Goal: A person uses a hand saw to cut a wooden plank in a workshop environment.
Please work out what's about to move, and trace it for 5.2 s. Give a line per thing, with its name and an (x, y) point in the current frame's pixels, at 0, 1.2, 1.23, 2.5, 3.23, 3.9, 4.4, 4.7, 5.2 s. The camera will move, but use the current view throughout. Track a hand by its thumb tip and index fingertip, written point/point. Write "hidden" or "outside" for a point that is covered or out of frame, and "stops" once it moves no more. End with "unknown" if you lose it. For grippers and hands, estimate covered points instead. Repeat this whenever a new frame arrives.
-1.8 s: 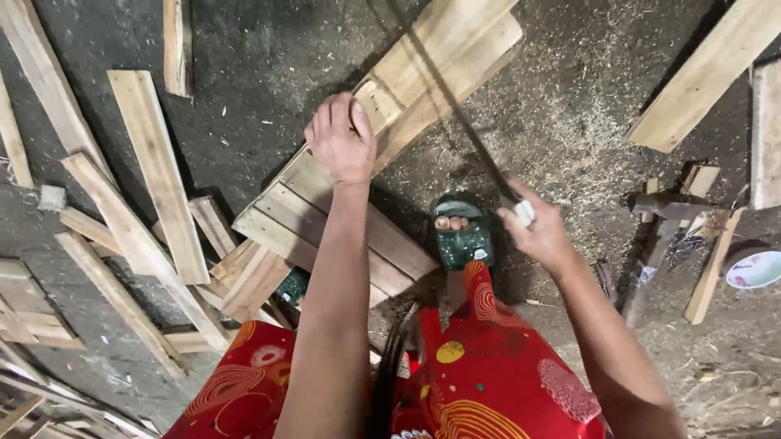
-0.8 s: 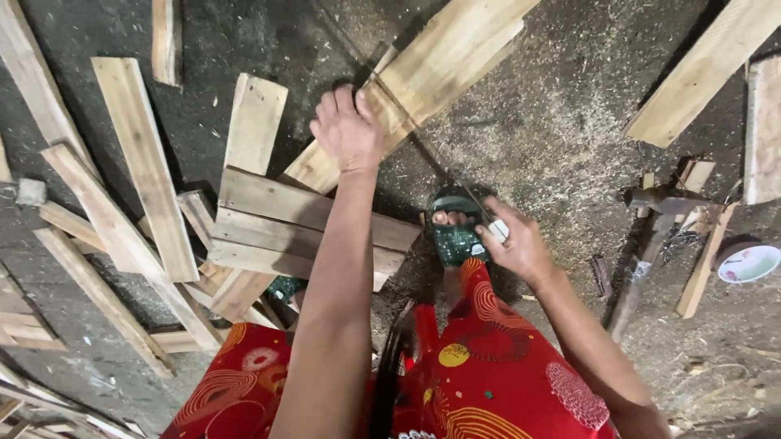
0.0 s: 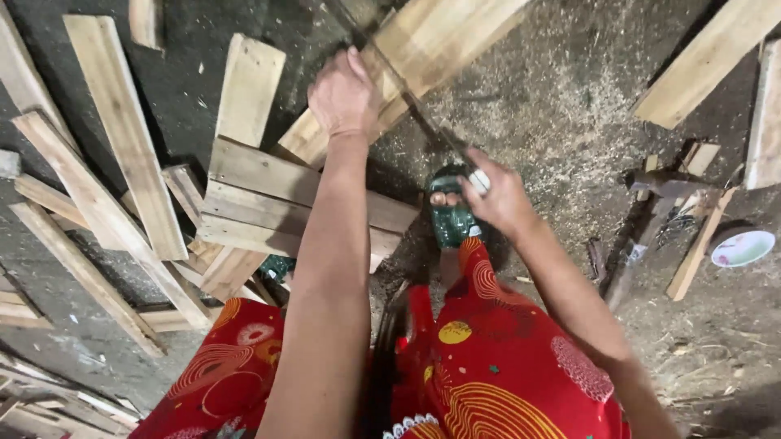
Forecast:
hand saw: (397, 83) (424, 121) (424, 121) (403, 99) (385, 80) (424, 128) (407, 105) (431, 147) (426, 129)
left hand: (352, 61)/(354, 75) (345, 55)/(343, 66) (343, 52)/(341, 63) (345, 67)/(346, 69) (347, 63)/(349, 66) (350, 71)/(350, 72) (349, 66)/(350, 67) (354, 67)/(348, 71) (351, 68)/(348, 73)
right hand: (468, 193)/(470, 164) (512, 247)/(513, 212) (512, 249)/(514, 212) (482, 214)/(484, 183) (460, 176)/(463, 143) (501, 238)/(500, 208) (487, 218)/(490, 190) (505, 266)/(511, 236) (496, 252)/(500, 220)

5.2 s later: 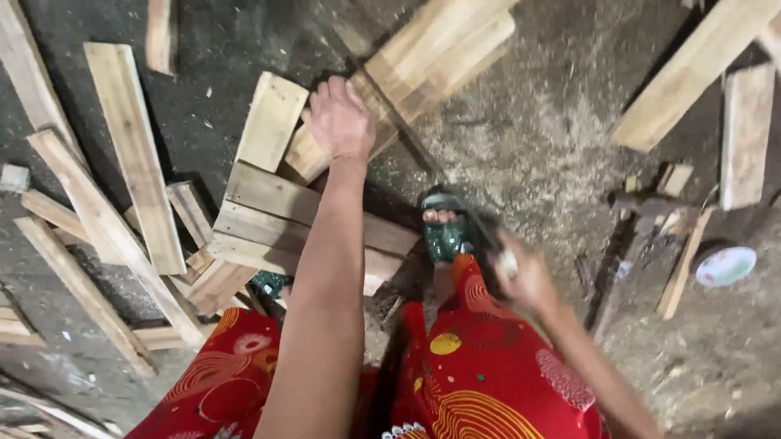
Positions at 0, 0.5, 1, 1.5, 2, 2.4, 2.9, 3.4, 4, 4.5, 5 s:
hand saw: (417, 146) (419, 156) (391, 112) (403, 129) (419, 149) (407, 136) (418, 153) (422, 164) (392, 118) (388, 105) (386, 109)
right hand: (485, 263)/(488, 232) (496, 265)/(498, 237) (450, 202)/(447, 180) (478, 238)/(474, 213) (486, 266)/(490, 238) (480, 248)/(477, 217) (493, 259)/(490, 232) (501, 270)/(499, 237) (465, 227)/(465, 197) (448, 206)/(450, 175) (454, 215)/(457, 182)

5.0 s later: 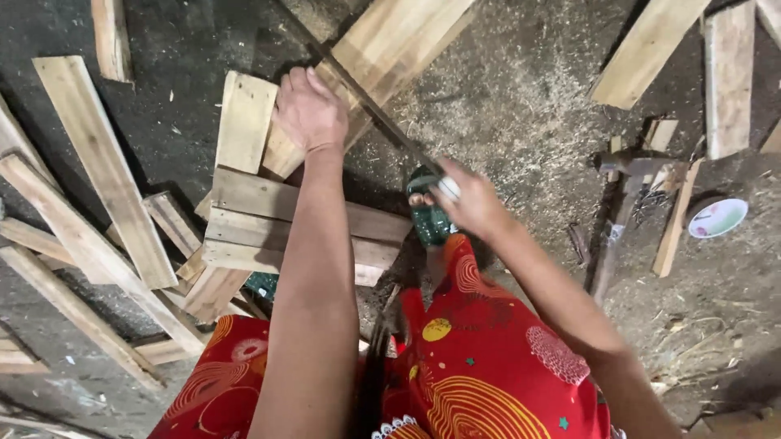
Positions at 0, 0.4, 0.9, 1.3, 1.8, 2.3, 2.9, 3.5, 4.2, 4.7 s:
hand saw: (360, 95) (367, 94) (406, 148) (378, 118) (398, 145) (408, 152) (363, 105) (393, 144) (369, 97) (361, 95)
right hand: (441, 197)/(440, 163) (444, 195)/(439, 162) (498, 258)/(497, 221) (465, 222)/(462, 190) (485, 249)/(484, 220) (490, 256)/(492, 227) (437, 197)/(431, 172) (465, 241)/(468, 206) (439, 204)/(438, 174) (443, 203)/(438, 174)

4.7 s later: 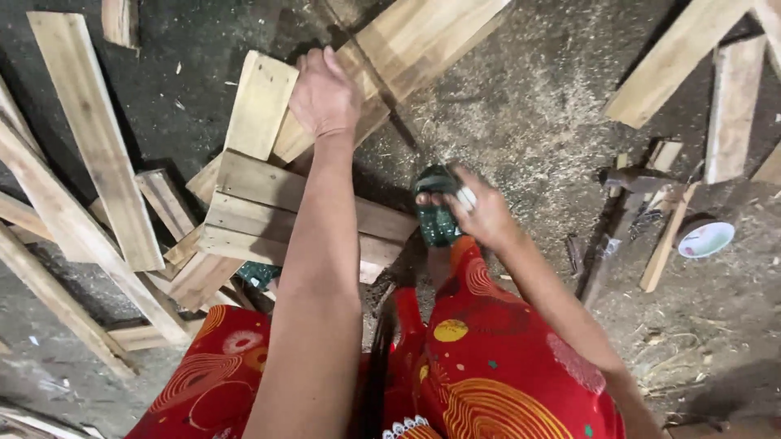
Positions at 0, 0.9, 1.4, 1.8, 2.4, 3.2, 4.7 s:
hand saw: (384, 88) (405, 108) (414, 136) (390, 89) (421, 151) (419, 141) (431, 96)
long wide wooden plank: (388, 46) (371, 21) (401, 54) (404, 42) (397, 51) (402, 42) (423, 39)
left hand: (329, 51)/(335, 67) (309, 38)/(313, 54) (335, 54)/(337, 71) (334, 53)/(338, 73) (332, 53)/(337, 79) (337, 56)/(336, 78) (356, 41)/(345, 51)
right hand: (457, 205)/(454, 176) (488, 225)/(489, 195) (498, 263)/(494, 230) (462, 217)/(462, 185) (489, 257)/(490, 230) (485, 258)/(490, 230) (483, 239)/(491, 215)

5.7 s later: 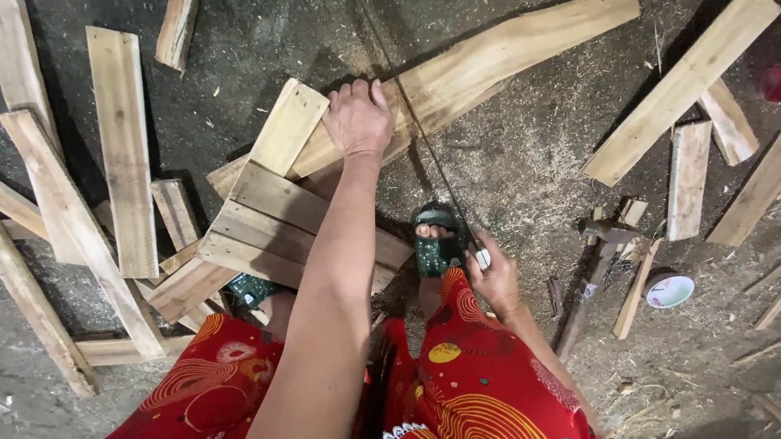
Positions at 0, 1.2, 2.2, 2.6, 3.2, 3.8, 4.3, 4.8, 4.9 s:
hand saw: (421, 134) (410, 126) (441, 144) (562, 175) outside (618, 239) (405, 146) (398, 152) (394, 143)
long wide wooden plank: (430, 88) (427, 82) (463, 106) (581, 99) (365, 259) (398, 210) (402, 112) (393, 120) (386, 107)
left hand: (379, 83)/(365, 98) (366, 71)/(358, 86) (384, 80)/(377, 82) (474, 46)/(475, 35) (433, 269)/(475, 343) (279, 225)/(300, 227) (355, 113)/(344, 118) (344, 108)/(338, 117) (337, 97)/(329, 106)
right hand: (463, 256)/(470, 238) (463, 248)/(462, 217) (477, 265)/(483, 241) (559, 317)/(553, 310) outside (564, 408)/(567, 383) (453, 260)/(463, 236) (461, 257)/(462, 236) (459, 256)/(457, 237)

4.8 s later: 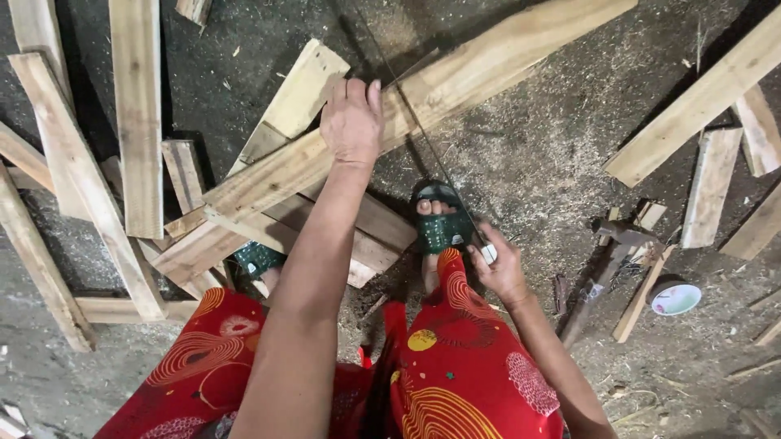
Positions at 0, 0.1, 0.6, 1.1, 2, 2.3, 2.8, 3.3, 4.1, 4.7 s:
hand saw: (421, 132) (419, 122) (410, 121) (406, 113) (417, 124) (432, 144) (425, 116) (423, 119) (423, 116) (429, 128)
long wide wooden plank: (421, 98) (416, 83) (408, 81) (416, 91) (414, 85) (402, 77) (400, 73) (403, 77) (405, 84) (412, 79)
right hand: (474, 244)/(477, 223) (473, 243)/(473, 224) (475, 238)/(474, 214) (468, 216)/(469, 194) (490, 244)/(492, 212) (521, 272)/(518, 240) (507, 233)/(504, 203) (494, 235)/(492, 207) (489, 228)/(490, 199) (491, 250)/(492, 220)

